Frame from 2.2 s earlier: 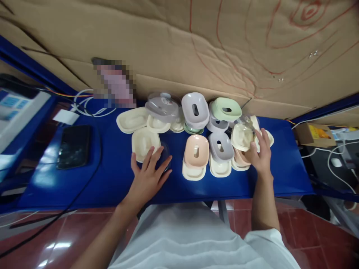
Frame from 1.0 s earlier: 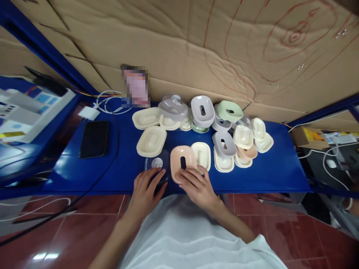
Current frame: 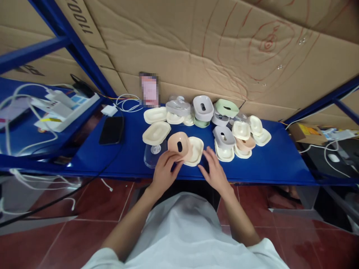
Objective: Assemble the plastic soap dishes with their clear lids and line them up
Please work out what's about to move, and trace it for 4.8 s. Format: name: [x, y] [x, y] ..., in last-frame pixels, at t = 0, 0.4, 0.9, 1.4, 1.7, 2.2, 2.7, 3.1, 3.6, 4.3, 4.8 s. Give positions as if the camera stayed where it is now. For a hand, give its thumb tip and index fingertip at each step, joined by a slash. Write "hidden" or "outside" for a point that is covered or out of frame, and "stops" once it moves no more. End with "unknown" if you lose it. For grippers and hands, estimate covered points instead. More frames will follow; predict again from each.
peach soap dish: [179, 146] [194, 148] [191, 148] [195, 151] [194, 151] [191, 155] [188, 155] stops
cream soap dish base: [194, 152] [192, 164] [191, 162] [189, 160] [188, 162] hidden hidden hidden hidden hidden hidden
clear plastic lid: [154, 153] [154, 153] [154, 153] [156, 152] [165, 159] [191, 152] [189, 154] [187, 154] [188, 154] stops
left hand: [181, 160]/[182, 156] [193, 168]/[194, 162] [192, 165]/[192, 161] [170, 162]/[167, 153] [166, 168]/[164, 165] [188, 160]/[193, 155] [188, 169]/[189, 158] [185, 171]/[187, 164] [184, 171]/[186, 167] [184, 170]/[186, 167] [183, 170]/[187, 159]
right hand: [201, 165]/[203, 149] [199, 167]/[195, 154] [200, 160]/[196, 146] [197, 162]/[197, 155] [198, 163]/[197, 155] [198, 164]/[197, 148] [199, 163]/[195, 149] [199, 164]/[192, 153] [200, 164]/[192, 156] stops

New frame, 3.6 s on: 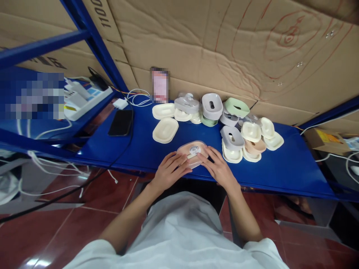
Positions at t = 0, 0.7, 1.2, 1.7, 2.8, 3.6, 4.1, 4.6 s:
peach soap dish: [192, 154] [193, 155] [194, 155] [204, 159] [291, 163] stops
clear plastic lid: [193, 152] [194, 153] [195, 154] [205, 157] [294, 162] stops
lavender soap dish with cream base: [232, 140] [232, 140] [232, 140] [232, 140] [229, 143] [205, 155] [201, 156] [199, 154]
cream soap dish base: [165, 130] [165, 130] [165, 130] [165, 130] [180, 144] [167, 138] stops
left hand: [188, 169]/[190, 165] [187, 168]/[190, 165] [187, 168]/[192, 156] [181, 164]/[184, 147] [176, 156]/[182, 149] [175, 153]/[178, 143] [190, 165]/[195, 161] [188, 165]/[192, 161]
right hand: [204, 164]/[197, 154] [202, 166]/[197, 153] [204, 166]/[196, 156] [208, 173]/[212, 153] [224, 151]/[227, 145] [215, 170]/[210, 161] [223, 158]/[221, 147] [261, 121]/[265, 119]

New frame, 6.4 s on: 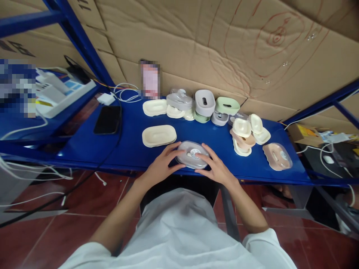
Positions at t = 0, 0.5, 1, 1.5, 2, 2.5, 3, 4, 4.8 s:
lavender soap dish with cream base: [192, 155] [303, 159] [296, 159] stops
clear plastic lid: [193, 153] [304, 157] [298, 158] stops
cream soap dish base: [159, 135] [166, 140] [181, 145] [184, 148] [183, 153] [185, 152] [184, 152] hidden hidden
peach soap dish: [243, 140] [243, 140] [243, 140] [212, 140] [184, 144] [183, 142] [183, 141] [182, 143] [184, 146]
clear plastic lid: hidden hidden hidden hidden [181, 97] [180, 97] [180, 96] [183, 141] [184, 143]
cream soap dish base: [242, 151] [242, 151] [242, 151] [226, 150] [226, 145] [226, 145] [226, 145] [226, 145] [213, 140]
lavender soap dish: [179, 101] [179, 101] [179, 101] [179, 101] [179, 101] [179, 102] [172, 102] [158, 111] [158, 111]
left hand: [184, 166]/[186, 152] [162, 150]/[165, 147] [176, 154]/[179, 152] [176, 156]/[181, 152] [177, 155]/[180, 149] [176, 154]/[179, 147] [175, 153]/[179, 146] [175, 153]/[174, 143] [177, 156]/[176, 140]
right hand: [196, 172]/[194, 156] [300, 158]/[313, 158] [253, 154]/[258, 146] [215, 153]/[212, 147] [193, 159]/[185, 155] [183, 115]/[185, 104] [177, 96]/[182, 97] [185, 159]/[183, 142] [198, 155]/[204, 135]

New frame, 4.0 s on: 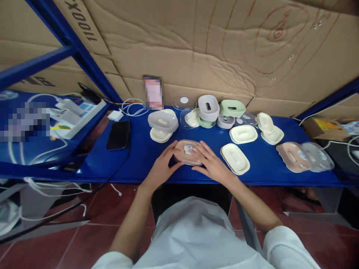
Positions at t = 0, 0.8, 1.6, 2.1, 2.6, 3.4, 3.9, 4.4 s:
peach soap dish: [189, 152] [189, 154] [290, 126] [284, 125] stops
clear plastic lid: [190, 150] [189, 151] [291, 124] [286, 124] stops
cream soap dish base: [236, 159] [221, 147] [218, 147] [218, 147] [194, 155] [193, 165] [193, 169] hidden
green soap dish: [232, 108] [232, 108] [232, 108] [232, 108] [232, 109] [191, 156] [191, 158] [192, 160]
clear plastic lid: [190, 119] [190, 119] [190, 119] [190, 119] [190, 119] [190, 119] [188, 129] [193, 157]
cream soap dish base: [243, 134] [243, 134] [243, 134] [235, 139] [225, 142] stops
left hand: [183, 162]/[181, 152] [185, 165]/[183, 149] [192, 168]/[195, 155] [199, 166]/[206, 154] [187, 169]/[193, 158] [186, 167]/[189, 160] [185, 169]/[186, 159] [186, 170]/[186, 155]
right hand: [194, 167]/[190, 150] [206, 162]/[210, 141] [284, 116]/[302, 118] [230, 146]/[231, 137] [234, 115]/[229, 108] [195, 154]/[186, 151] [191, 139]/[187, 130] [198, 174]/[194, 159]

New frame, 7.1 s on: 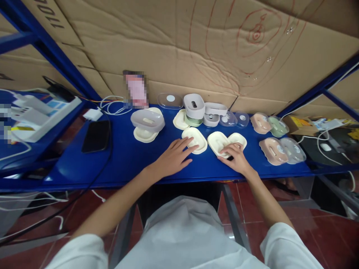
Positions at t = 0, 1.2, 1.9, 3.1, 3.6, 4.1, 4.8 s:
cream soap dish base: [195, 140] [190, 141] [190, 147] [191, 147] hidden hidden hidden
lavender soap dish: [211, 120] [211, 117] [189, 136] [189, 137] [188, 136] [186, 137] [186, 141]
clear plastic lid: hidden hidden [206, 118] [207, 126] [191, 140] [189, 140] [190, 143]
cream soap dish base: [220, 145] [216, 130] stops
left hand: [189, 158]/[197, 148] [181, 150]/[186, 144] [179, 148]/[184, 142] [180, 149]/[186, 134] [178, 147]/[183, 140] [180, 149]/[184, 140] [181, 152]/[182, 144]
right hand: [219, 157]/[221, 154] [210, 123]/[209, 121] [197, 148]/[195, 142] [217, 128]/[210, 123] [197, 153]/[187, 142] [197, 153]/[188, 141] [196, 157]/[187, 146]

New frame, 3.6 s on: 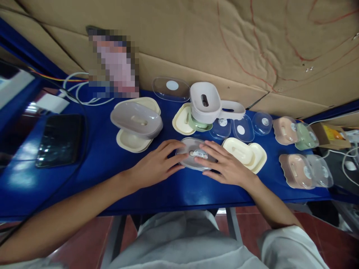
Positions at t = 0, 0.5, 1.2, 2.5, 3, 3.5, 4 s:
lavender soap dish: [196, 155] [191, 156] [192, 162] [202, 173] [236, 156] [262, 133] [274, 122]
clear plastic lid: [198, 153] [195, 153] [195, 158] [204, 166] [236, 152] [262, 131] [276, 120]
cream soap dish base: [238, 151] [238, 151] [238, 151] [238, 151] [238, 151] [200, 158] [199, 166]
clear plastic lid: [263, 123] [263, 123] [263, 123] [260, 124] [271, 145] stops
left hand: [181, 164]/[189, 157] [183, 166]/[190, 157] [184, 171]/[186, 161] [188, 177]/[185, 161] [188, 178]/[190, 161] [185, 172]/[192, 165] [184, 171]/[189, 170]
right hand: [205, 173]/[194, 160] [205, 172]/[196, 159] [203, 174]/[192, 163] [260, 127]/[254, 124] [232, 169]/[245, 149] unknown

